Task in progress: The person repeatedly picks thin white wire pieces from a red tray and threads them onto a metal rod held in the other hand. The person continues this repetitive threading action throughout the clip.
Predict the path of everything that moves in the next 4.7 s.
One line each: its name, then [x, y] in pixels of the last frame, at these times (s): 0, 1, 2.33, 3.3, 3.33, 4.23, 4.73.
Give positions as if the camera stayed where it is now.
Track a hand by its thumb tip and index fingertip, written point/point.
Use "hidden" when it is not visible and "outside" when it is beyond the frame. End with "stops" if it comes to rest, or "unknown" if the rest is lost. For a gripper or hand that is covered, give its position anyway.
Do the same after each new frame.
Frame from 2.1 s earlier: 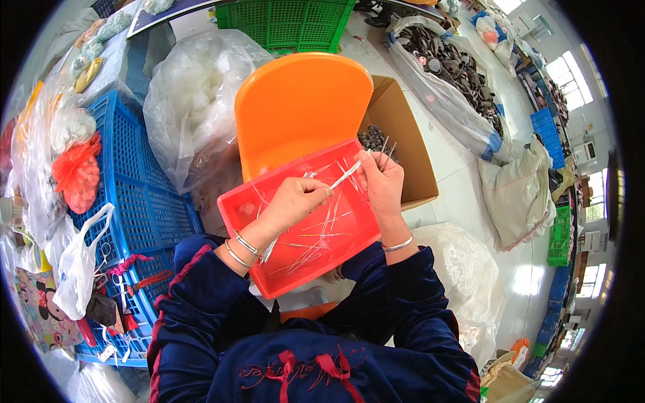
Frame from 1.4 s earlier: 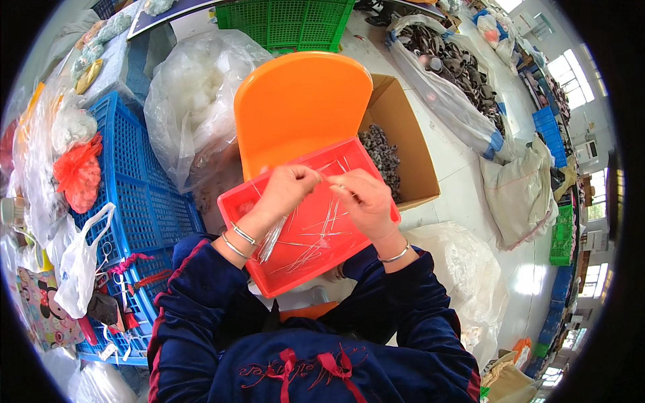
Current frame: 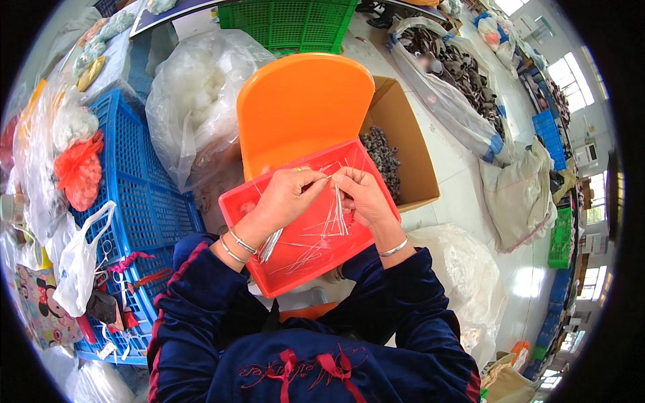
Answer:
metal scissors with red handles: [348, 179] [354, 173] [348, 180] [340, 173] [340, 174] [330, 178] [330, 178]
small folded bunch of white wires: [336, 197] [323, 199] [331, 195] [327, 177] [327, 177] [326, 183] [328, 183]
left hand: [323, 183]/[324, 180] [326, 181]/[326, 196] [332, 191]/[336, 207] [322, 178]/[331, 187] [322, 178]/[331, 187] [328, 185]/[333, 194] [329, 186]/[332, 194]
right hand: [337, 175]/[336, 184] [336, 173]/[337, 179] [340, 175]/[339, 195] [346, 169]/[334, 185] [345, 169]/[335, 187] [337, 178]/[331, 198] [336, 179]/[330, 198]

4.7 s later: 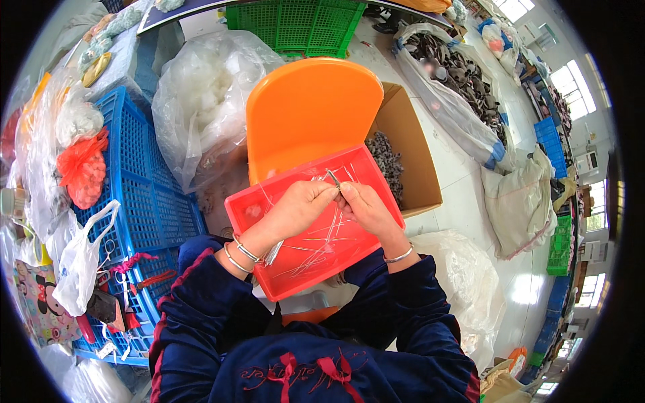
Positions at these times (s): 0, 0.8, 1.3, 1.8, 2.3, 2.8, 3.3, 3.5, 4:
metal scissors with red handles: [338, 183] [334, 181] [353, 170] [358, 174] [346, 192] stops
left hand: [337, 191]/[340, 200] [332, 188]/[334, 197] [330, 187]/[331, 197] [333, 188]/[329, 195] [338, 193]/[340, 202] [338, 202]/[346, 209] stops
right hand: [344, 185]/[337, 203] [339, 183]/[333, 199] [351, 175]/[343, 185] [348, 180]/[346, 190] [347, 195]/[343, 197] stops

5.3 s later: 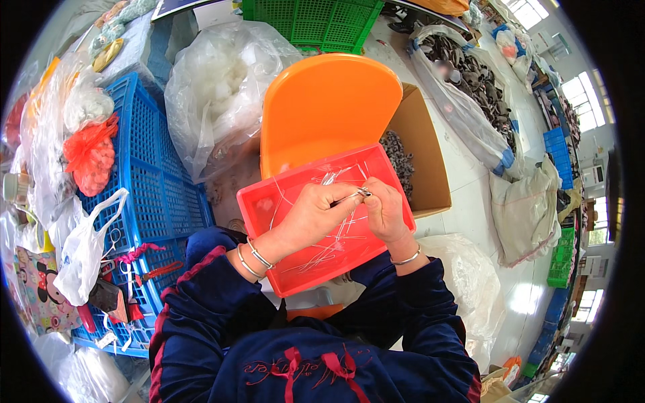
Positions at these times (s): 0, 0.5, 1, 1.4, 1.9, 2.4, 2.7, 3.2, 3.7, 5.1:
metal scissors with red handles: [365, 192] [382, 174] [396, 173] [384, 186] [382, 169] [383, 165] [368, 179] [410, 156] [386, 173] [386, 174]
small folded bunch of white wires: [352, 195] [353, 186] [353, 181] [354, 205] [349, 220] stops
large bundle of white wires: [329, 180] [329, 180] [329, 180] [329, 180] [329, 180] [311, 211] [335, 201] [325, 202] [304, 235] [304, 235]
small bunch of white wires: hidden hidden hidden hidden hidden hidden hidden [361, 175] [354, 191] [348, 183]
left hand: [356, 202]/[361, 197] [354, 193]/[351, 198] [350, 187]/[355, 195] [350, 212]/[345, 223] [342, 221]/[337, 222] [318, 203]/[307, 196] [334, 204]/[325, 200] [326, 205]/[316, 199] [354, 192]/[354, 196] [349, 185]/[346, 194]
right hand: [363, 195]/[362, 197] [373, 182]/[363, 183] [378, 180]/[381, 188] [380, 193]/[391, 200] [373, 172]/[375, 179] [369, 168]/[367, 174] [351, 180]/[351, 183] [394, 155]/[391, 163] [370, 167]/[369, 172] [369, 169]/[364, 170]

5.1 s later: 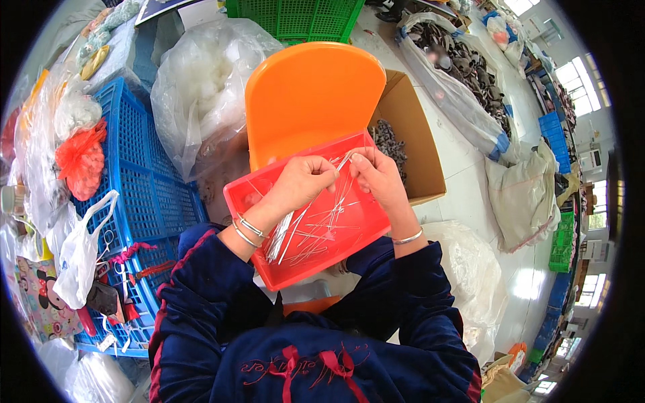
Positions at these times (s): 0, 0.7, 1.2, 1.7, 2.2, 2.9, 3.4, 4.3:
metal scissors with red handles: [373, 161] [338, 206] [355, 183] [366, 165] [363, 162] [360, 159] [332, 179] [354, 153]
small bunch of white wires: [335, 172] [309, 167] [310, 174] [336, 182] [337, 192] [324, 182] [307, 156] [316, 157]
left hand: [336, 174]/[333, 183] [314, 159]/[314, 167] [314, 168]/[313, 176] [334, 184]/[333, 192] [337, 194]/[338, 202] [323, 182]/[323, 190] [309, 152]/[310, 162] [318, 157]/[322, 166]
right hand: [355, 157]/[351, 158] [339, 211]/[342, 205] [350, 196]/[350, 196] [352, 160]/[352, 164] [350, 159]/[351, 164] [352, 163]/[356, 167] [334, 187]/[337, 180] [344, 159]/[348, 161]

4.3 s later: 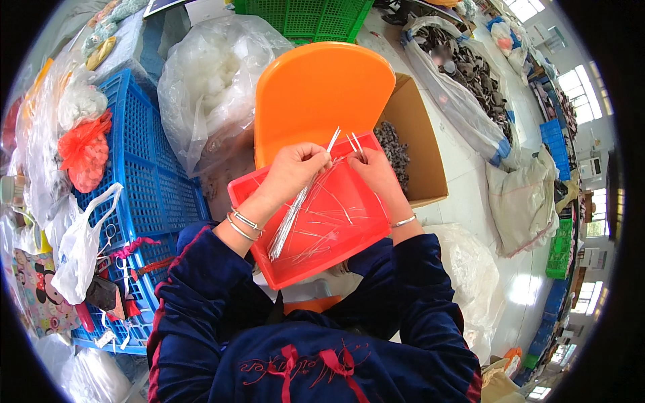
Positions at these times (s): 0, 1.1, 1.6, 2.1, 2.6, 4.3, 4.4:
metal scissors with red handles: [360, 154] [356, 171] [366, 171] [384, 161] stops
small bunch of white wires: [324, 156] [345, 179] [342, 184] [343, 178] [340, 183] [343, 175] [343, 175]
left hand: [327, 156]/[330, 165] [338, 179]/[338, 179] [332, 187]/[328, 188] [339, 182]/[339, 188] [339, 185]/[339, 192] [339, 175]/[339, 180] [340, 178]/[340, 182]
right hand: [350, 159]/[353, 162] [348, 184]/[344, 184] [359, 184]/[360, 184] [368, 160]/[365, 162] [367, 153]/[365, 157] [360, 157]/[357, 151] [361, 157]/[357, 150]

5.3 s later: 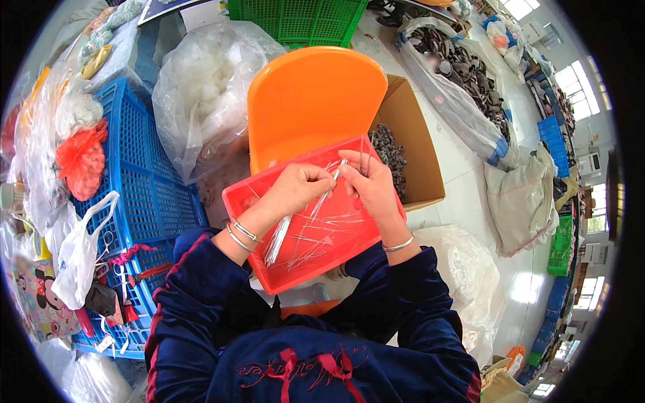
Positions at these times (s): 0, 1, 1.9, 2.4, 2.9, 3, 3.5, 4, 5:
metal scissors with red handles: [364, 169] [377, 155] [393, 156] [389, 157] [384, 156] [384, 156] [387, 155] [380, 170] [348, 173]
small bunch of white wires: [332, 184] [336, 192] [344, 194] [342, 195] [338, 195] [340, 195] [340, 192] [338, 187] [334, 180]
left hand: [332, 183]/[331, 192] [337, 190]/[336, 199] [341, 196]/[344, 201] [341, 196]/[342, 202] [337, 196]/[338, 207] [339, 196]/[339, 206] [338, 194]/[339, 203] [336, 193]/[334, 200] [330, 181]/[327, 189]
right hand: [344, 166]/[340, 160] [359, 154]/[355, 158] [381, 147]/[378, 149] [377, 149]/[373, 151] [370, 150]/[368, 152] [371, 150]/[368, 152] [375, 149]/[372, 152] [360, 165]/[357, 166] [337, 174]/[340, 188]

